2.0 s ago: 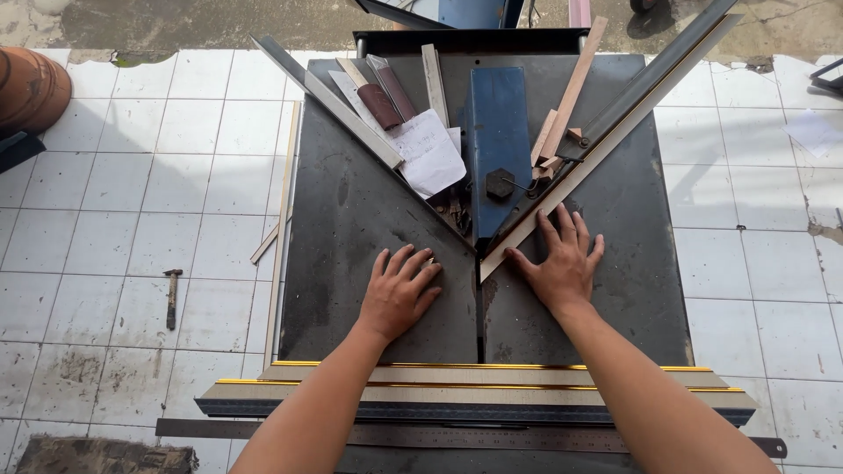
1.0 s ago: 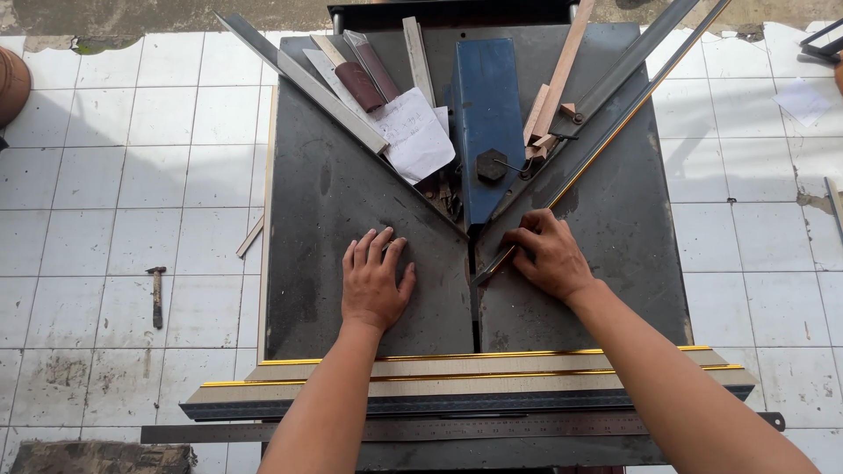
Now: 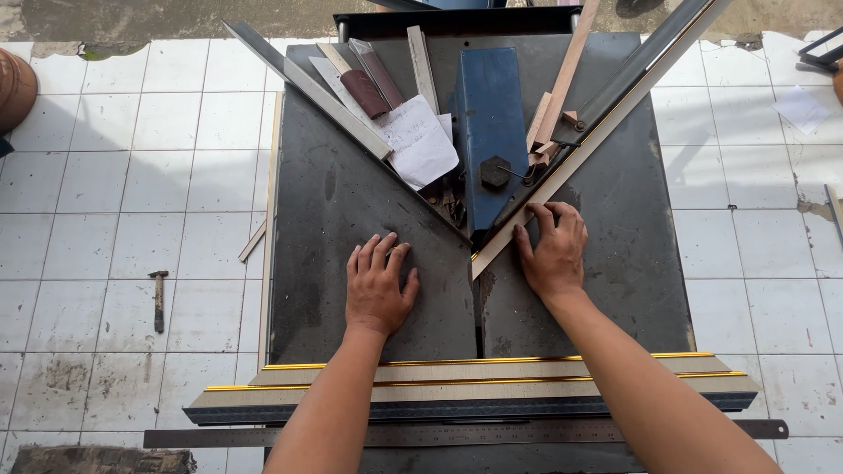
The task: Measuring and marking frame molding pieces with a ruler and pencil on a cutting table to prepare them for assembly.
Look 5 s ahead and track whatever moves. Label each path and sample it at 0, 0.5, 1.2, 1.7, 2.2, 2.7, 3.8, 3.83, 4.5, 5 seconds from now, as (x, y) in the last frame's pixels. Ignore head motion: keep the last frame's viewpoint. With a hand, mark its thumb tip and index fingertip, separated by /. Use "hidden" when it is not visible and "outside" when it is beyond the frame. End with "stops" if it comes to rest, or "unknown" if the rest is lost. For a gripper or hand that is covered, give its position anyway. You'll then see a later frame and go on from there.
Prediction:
beige and dark frame molding strip with gold trim: (602, 130) (604, 130) (604, 130) (592, 97) (601, 124) (599, 126) (610, 142) (611, 143) (600, 129) (598, 127)
left hand: (415, 272)/(407, 248) (415, 273)/(407, 248) (414, 273)/(406, 248) (411, 233)/(405, 210) (425, 273)/(410, 244) (395, 260)/(398, 249) stops
right hand: (519, 227)/(533, 208) (511, 233)/(530, 199) (505, 239)/(526, 203) (502, 199)/(522, 164) (502, 232)/(525, 197) (503, 238)/(523, 209) (517, 246)/(508, 234) (517, 246)/(508, 234) (517, 232)/(522, 207) (508, 237)/(519, 202)

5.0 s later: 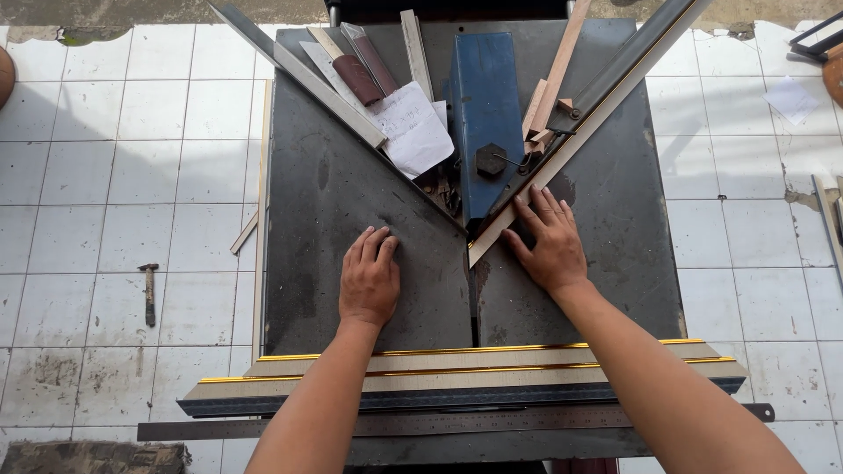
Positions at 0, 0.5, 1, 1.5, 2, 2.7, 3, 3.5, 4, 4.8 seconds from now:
right hand: (503, 232)/(514, 197) (504, 234)/(514, 200) (502, 235)/(513, 200) (503, 244)/(505, 222) (513, 242)/(512, 231) (512, 231)/(519, 207) (504, 236)/(511, 211) (503, 237)/(510, 212) (503, 235)/(511, 209) (504, 225)/(510, 200)

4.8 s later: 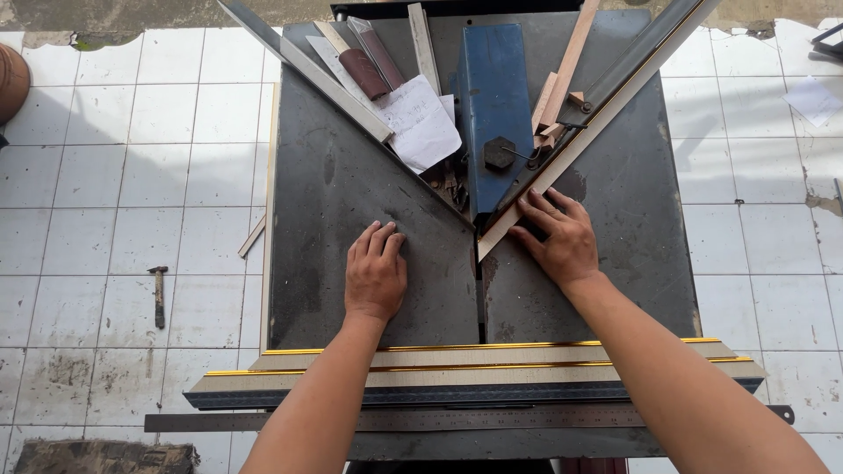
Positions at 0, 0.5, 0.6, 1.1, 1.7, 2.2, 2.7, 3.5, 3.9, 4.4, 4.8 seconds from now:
beige and dark frame molding strip with gold trim: (602, 120) (606, 95) (606, 106) (607, 115) (606, 111) (601, 116) (611, 125) (614, 139) (611, 130) stops
left hand: (395, 252)/(403, 240) (396, 230)/(403, 220) (397, 244)/(403, 234) (398, 254)/(404, 243) (398, 247)/(404, 235) (397, 251)/(403, 240) (399, 267)/(405, 255) stops
right hand: (513, 229)/(519, 203) (514, 207)/(520, 182) (513, 221)/(518, 196) (513, 229)/(520, 204) (513, 221)/(520, 197) (513, 224)/(519, 199) (523, 251)/(528, 228) (523, 247)/(513, 233) (521, 233)/(528, 210) (509, 244)/(522, 208) (513, 242)/(530, 199)

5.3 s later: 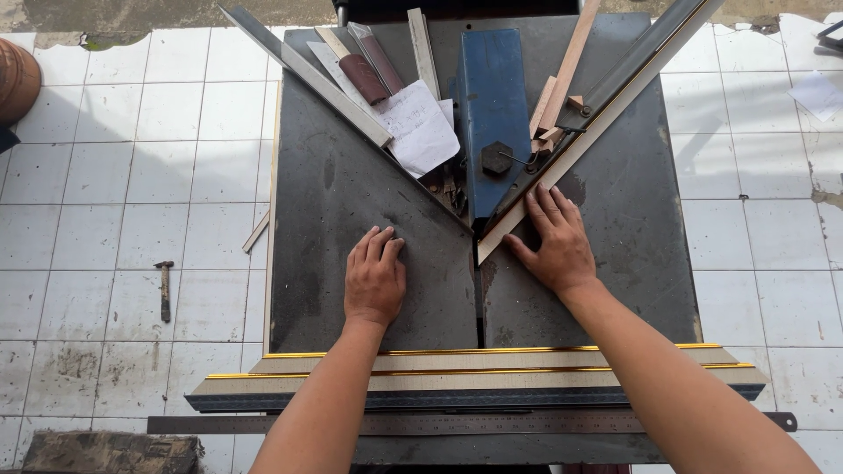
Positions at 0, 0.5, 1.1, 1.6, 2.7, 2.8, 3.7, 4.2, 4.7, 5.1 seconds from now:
beige and dark frame molding strip with gold trim: (602, 121) (603, 121) (605, 112) (597, 91) (607, 107) (607, 108) (610, 108) (616, 117) (615, 118) (605, 110)
left hand: (394, 257)/(401, 247) (394, 257)/(401, 247) (395, 255)/(401, 244) (393, 228)/(400, 217) (395, 248)/(402, 238) stops
right hand: (506, 237)/(526, 193) (506, 237)/(525, 193) (504, 234)/(525, 192) (505, 206)/(522, 164) (505, 228)/(524, 186) (504, 229)/(524, 186) (506, 231)/(527, 196) (519, 239)/(505, 220) (519, 234)/(509, 219) (515, 219)/(520, 200)

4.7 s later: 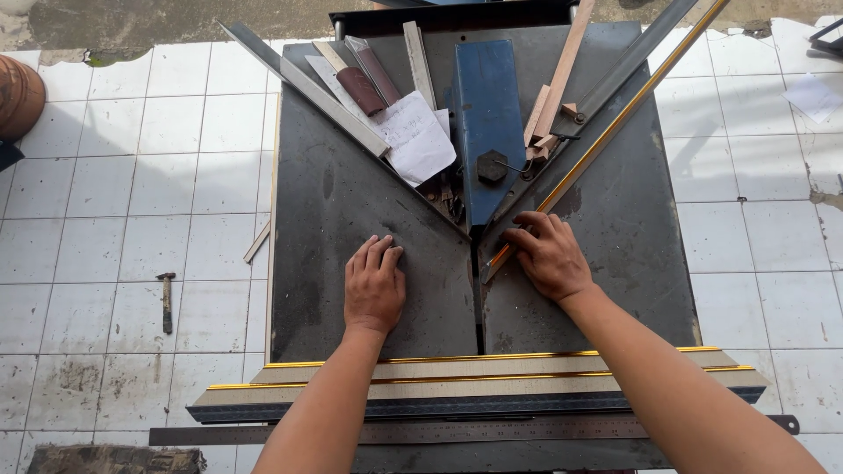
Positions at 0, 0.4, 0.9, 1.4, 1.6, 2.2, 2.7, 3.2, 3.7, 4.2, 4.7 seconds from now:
beige and dark frame molding strip with gold trim: (609, 133) (599, 125) (602, 126) (601, 126) (599, 126) (593, 142) (603, 121) (601, 118) (600, 105) (603, 107) (600, 119)
left hand: (395, 266)/(401, 255) (394, 266)/(400, 254) (394, 267)/(400, 255) (395, 267)/(400, 254) (395, 268)/(400, 254) (393, 272)/(398, 260) (393, 269)/(399, 257) (394, 266)/(399, 254) (394, 243)/(400, 231) (393, 253)/(398, 241) (393, 258)/(399, 247)
right hand: (518, 247)/(507, 233) (514, 233)/(517, 214) (510, 236)/(522, 202) (507, 239)/(522, 204) (506, 239)/(521, 204) (507, 244)/(520, 210) (505, 243)/(519, 208) (506, 239)/(519, 203) (508, 218)/(522, 183) (507, 226)/(521, 191) (516, 240)/(509, 210)

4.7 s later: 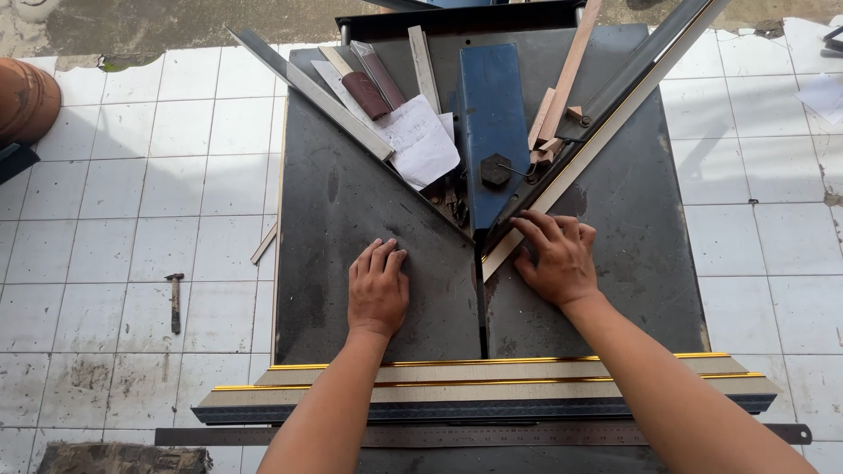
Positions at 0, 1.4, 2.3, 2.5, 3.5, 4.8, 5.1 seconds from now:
beige and dark frame molding strip with gold trim: (607, 132) (607, 134) (607, 129) (605, 127) (599, 148) (603, 124) (598, 109)
left hand: (398, 270)/(404, 258) (398, 268)/(404, 256) (399, 268)/(405, 256) (399, 268)/(405, 256) (396, 276)/(402, 264) (399, 258)/(405, 248) (398, 239)/(403, 229)
right hand: (522, 252)/(515, 222) (528, 241)/(519, 222) (511, 243)/(519, 214) (510, 244)/(518, 215) (510, 249)/(517, 222) (514, 231)/(519, 206) (512, 211)/(517, 185)

